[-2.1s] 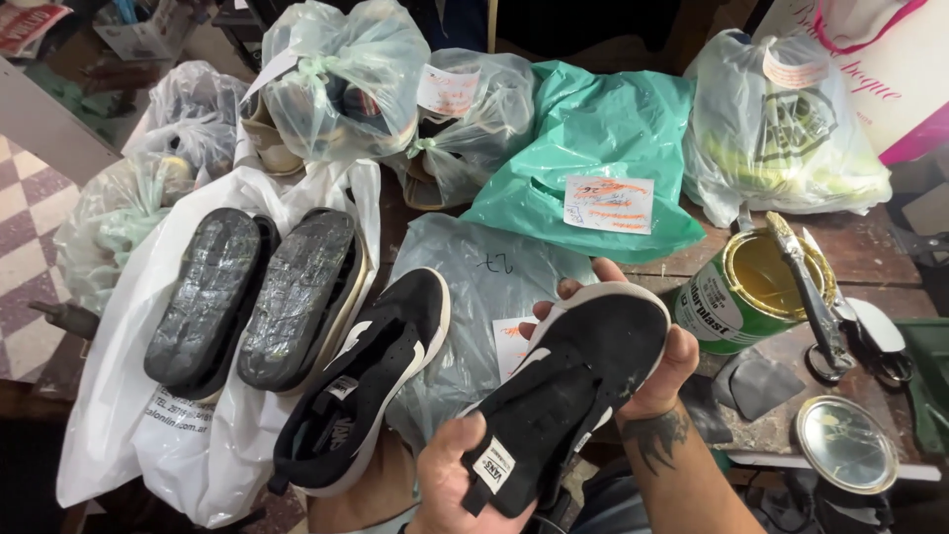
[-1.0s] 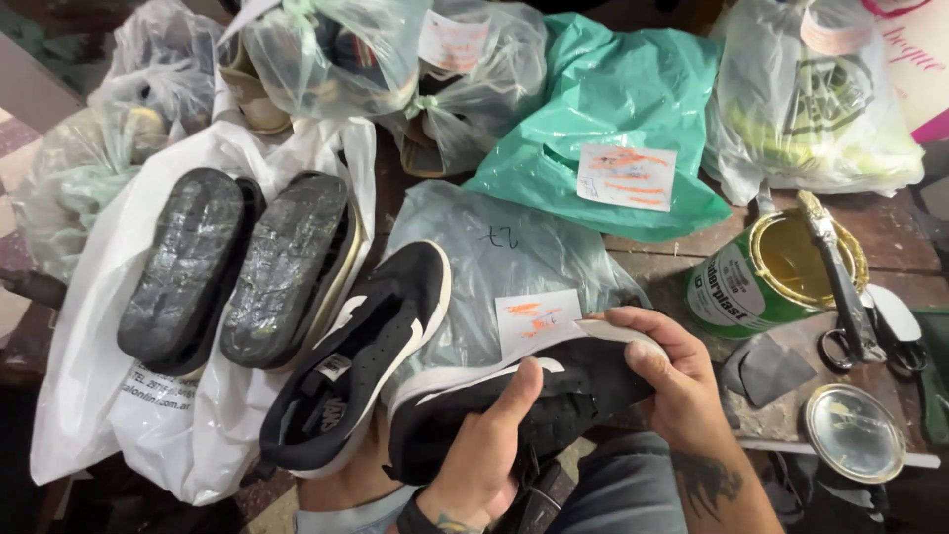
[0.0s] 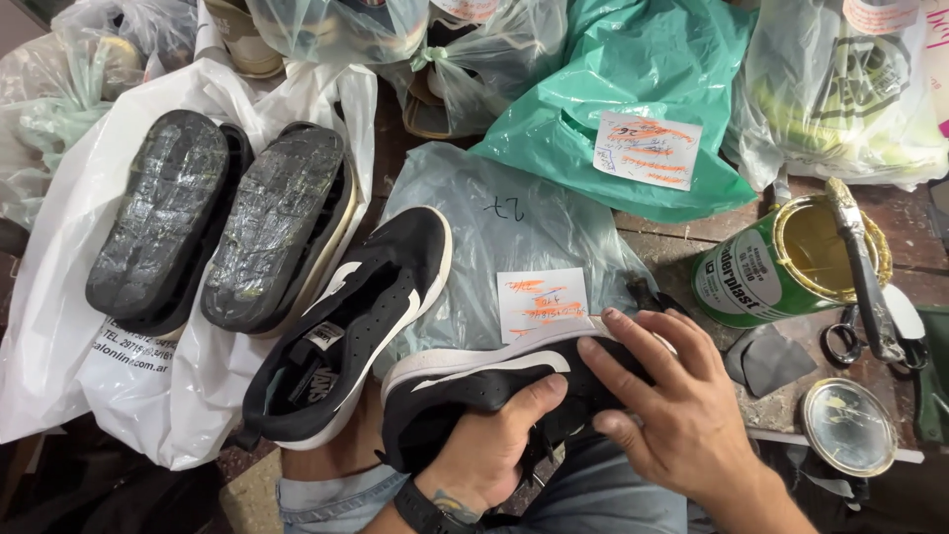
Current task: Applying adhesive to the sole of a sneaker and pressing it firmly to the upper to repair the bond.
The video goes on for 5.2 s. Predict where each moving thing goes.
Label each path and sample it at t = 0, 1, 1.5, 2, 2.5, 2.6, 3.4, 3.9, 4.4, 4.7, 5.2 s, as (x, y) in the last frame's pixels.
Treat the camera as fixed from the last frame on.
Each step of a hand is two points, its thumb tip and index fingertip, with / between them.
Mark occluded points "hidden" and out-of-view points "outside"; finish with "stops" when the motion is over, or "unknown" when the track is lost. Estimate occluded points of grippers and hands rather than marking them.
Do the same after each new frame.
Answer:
black sneaker with white sole: (512, 392) (517, 382) (554, 379) (579, 354) (594, 337) (592, 335) (594, 335) stops
left hand: (562, 372)/(566, 323) (567, 370)/(575, 319) (548, 371)/(580, 361) (545, 350)/(579, 343) (560, 347)/(589, 316) (551, 337)/(581, 309) (538, 326)/(567, 320) (544, 325)/(591, 307) (543, 307)/(597, 297) (546, 314)/(589, 299) (554, 314)/(598, 300)
right hand: (599, 423)/(588, 348) (596, 448)/(586, 343) (705, 306)/(637, 267) (683, 232)/(617, 211) (668, 190)/(596, 197) (681, 196)/(609, 190) (657, 321)/(634, 256) (644, 326)/(618, 264) (630, 357)/(659, 320) (653, 332)/(666, 327) (659, 331)/(663, 330)

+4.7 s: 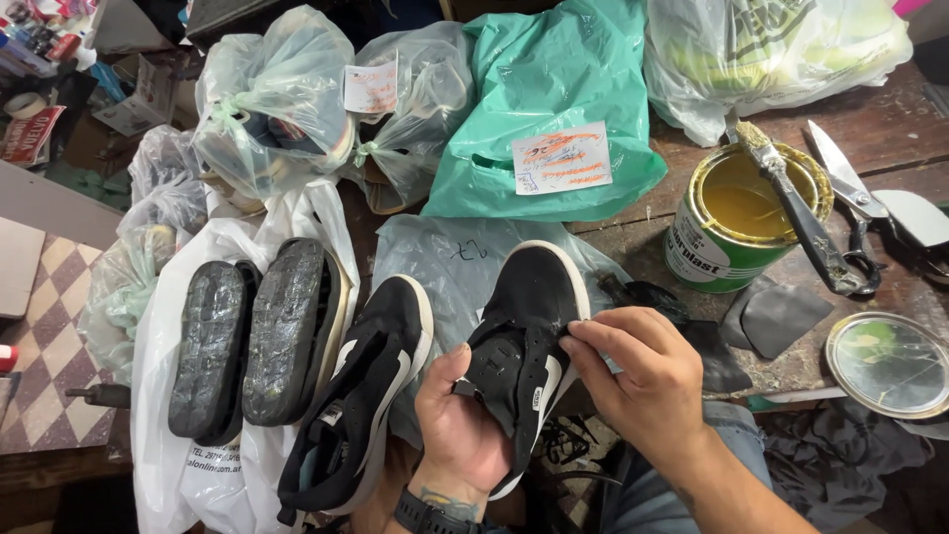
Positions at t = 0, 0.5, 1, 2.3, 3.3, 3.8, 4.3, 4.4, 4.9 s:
left hand: (467, 348)/(518, 320) (472, 346)/(525, 318) (488, 353)/(532, 325) (499, 373)/(547, 344) (509, 383)/(565, 352) (511, 383)/(559, 352) (483, 377)/(524, 352) (480, 375)/(524, 349) (466, 372)/(520, 334)
right hand: (569, 335)/(576, 328) (580, 332)/(581, 330) (562, 339)/(570, 338) (586, 355)/(585, 364) (590, 356)/(590, 371) (588, 356)/(592, 369) (622, 345)/(639, 287) (586, 347)/(609, 285) (560, 337)/(572, 288)

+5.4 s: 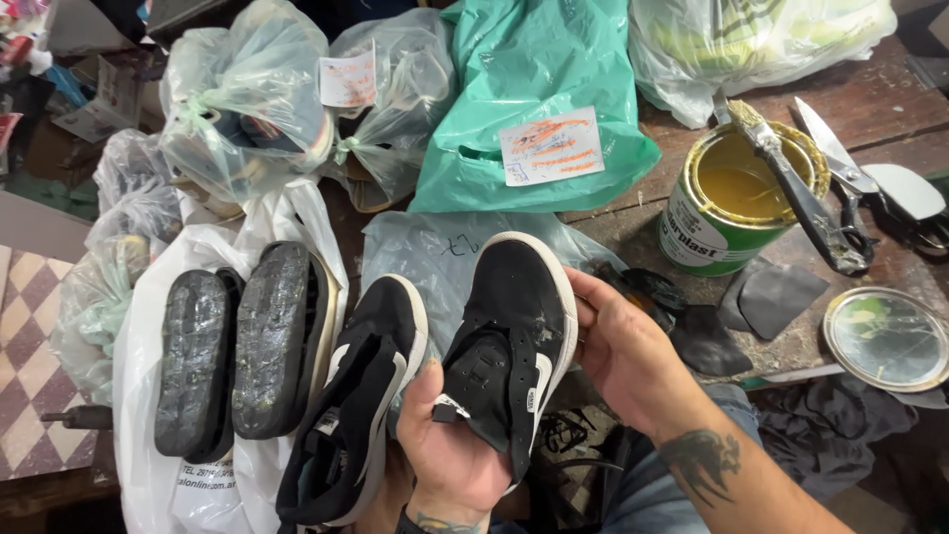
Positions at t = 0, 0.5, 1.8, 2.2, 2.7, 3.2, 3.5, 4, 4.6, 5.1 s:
black sneaker with white sole: (512, 341) (509, 340) (510, 342) (506, 343) (508, 340) (511, 340) (515, 338) (503, 259) (500, 212) (522, 249)
left hand: (433, 361)/(506, 317) (419, 346)/(514, 310) (400, 339)/(508, 307) (396, 338)/(506, 305) (399, 336)/(514, 299) (402, 338)/(516, 299) (408, 336)/(512, 292) (413, 287)/(467, 245) (468, 262)/(464, 221) (348, 470)/(326, 462)
right hand: (581, 308)/(547, 274) (566, 323)/(556, 258) (563, 345)/(579, 299) (558, 336)/(563, 291) (563, 353)/(555, 308) (545, 336)/(535, 307) (554, 329)/(542, 297) (537, 432)/(558, 314) (537, 305)/(541, 258) (453, 449)/(441, 404)

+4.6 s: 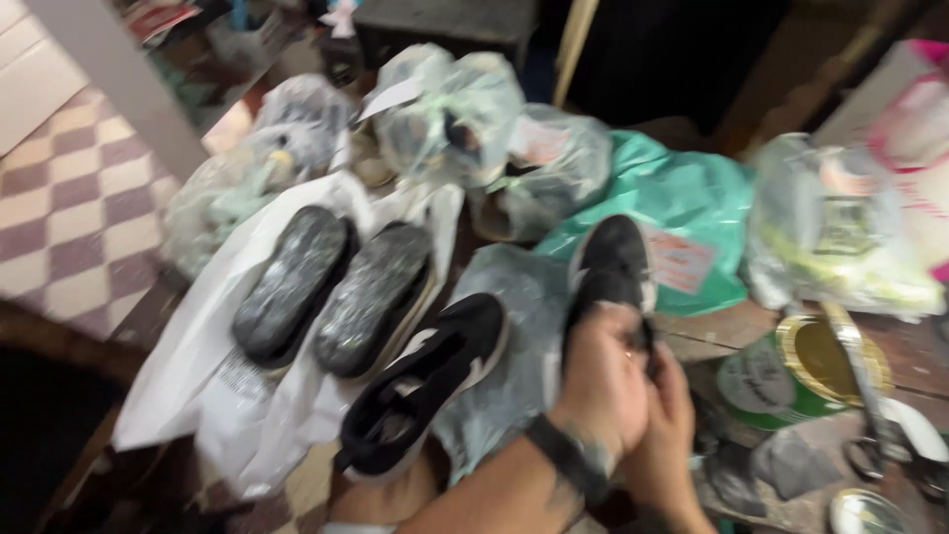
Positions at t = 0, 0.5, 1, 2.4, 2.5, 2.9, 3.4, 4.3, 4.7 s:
black sneaker with white sole: (608, 297) (614, 334) stops
black sneaker with white sole: (423, 386) (433, 375) (441, 417) (496, 398) (498, 396) (502, 400) (491, 409) (509, 409) (499, 410)
left hand: (626, 317)/(621, 288) (425, 437)/(403, 423) (419, 501)/(433, 485) (477, 443)/(472, 393) (479, 439)/(474, 392) (483, 432)/(479, 392) (460, 381)/(459, 369) (516, 440)/(491, 397) (506, 437)/(483, 390)
right hand: (630, 379)/(643, 345) (539, 460)/(546, 417) (512, 383)/(551, 350) (486, 449)/(505, 435) (487, 449)/(507, 432) (481, 448)/(501, 418) (471, 479)/(506, 435) outside/(571, 467) unknown

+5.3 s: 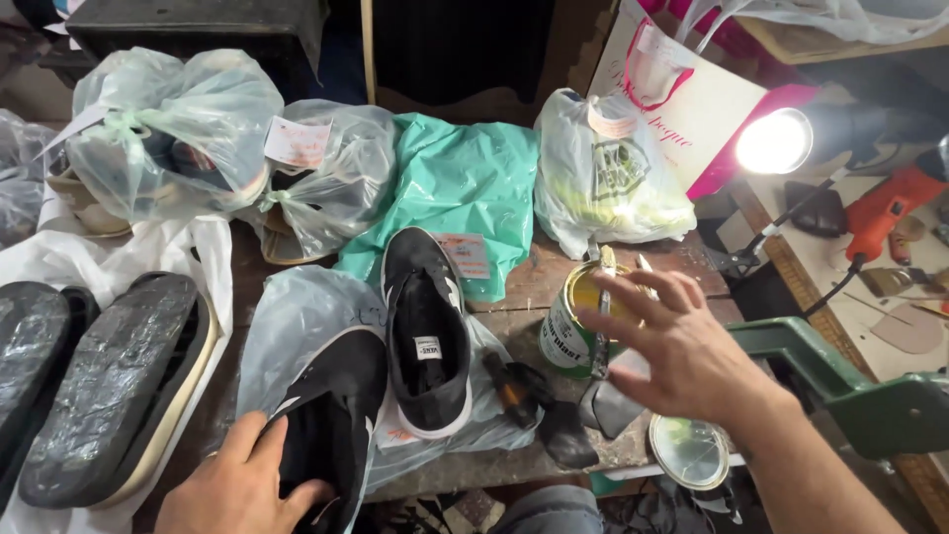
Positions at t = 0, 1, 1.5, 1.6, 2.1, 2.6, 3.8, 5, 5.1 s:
black sneaker with white sole: (323, 442) (324, 428) (332, 435) (333, 440) (320, 454) (319, 457) (292, 465) (309, 457) (308, 456)
glue brush with black handle: (603, 314) (634, 269) (707, 257) (678, 285) (579, 342) (491, 392) (308, 479) (332, 468) (338, 464)
left hand: (322, 494)/(281, 421) (325, 488)/(282, 424) (328, 495)/(288, 427) (329, 492)/(288, 438) (327, 482)/(275, 454) (310, 480)/(274, 447) (296, 483)/(299, 462) (320, 489)/(317, 462) (313, 490)/(317, 459)
right hand: (606, 370)/(575, 310) (629, 267)/(629, 261) (755, 235)/(772, 219) (747, 242)/(755, 227) unknown

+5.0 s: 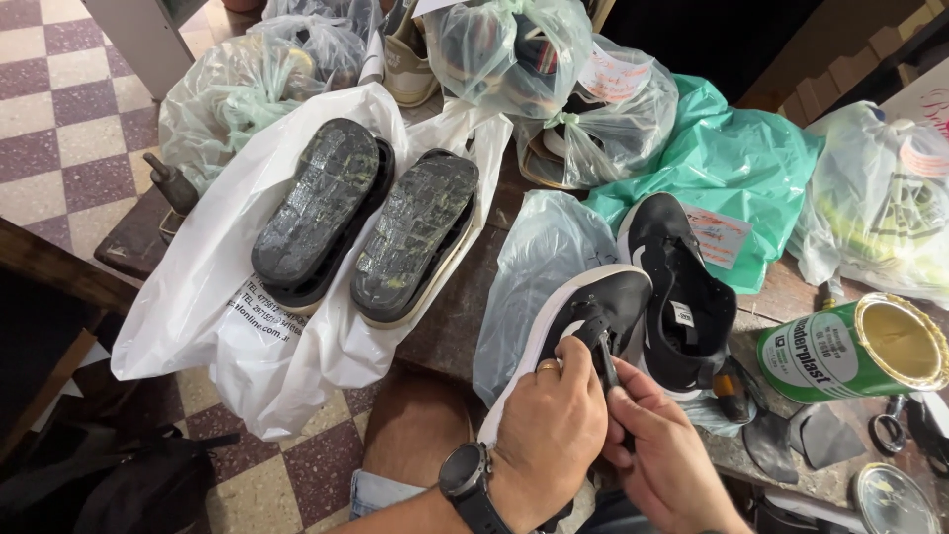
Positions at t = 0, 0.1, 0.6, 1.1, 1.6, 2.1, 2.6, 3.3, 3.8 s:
black sneaker with white sole: (575, 356) (577, 355) (581, 357) (584, 353) (594, 347) (591, 357) stops
glue brush with black handle: (608, 374) (611, 373) (622, 379) (619, 376) (626, 374) (641, 372) (650, 341) stops
left hand: (582, 386)/(580, 364) (577, 385)/(583, 361) (573, 376)/(583, 350) (574, 374)/(582, 353) (575, 370)/(587, 351) (586, 392)/(580, 322) (568, 386)/(570, 319) (569, 372)/(573, 316) (565, 377)/(574, 318)
right hand: (612, 397)/(608, 363) (617, 403)/(610, 364) (624, 402)/(614, 362) (625, 404)/(612, 369) (630, 403)/(620, 367) (648, 392)/(652, 376) (638, 380)/(643, 358) (632, 394)/(637, 364) (636, 385)/(641, 364)

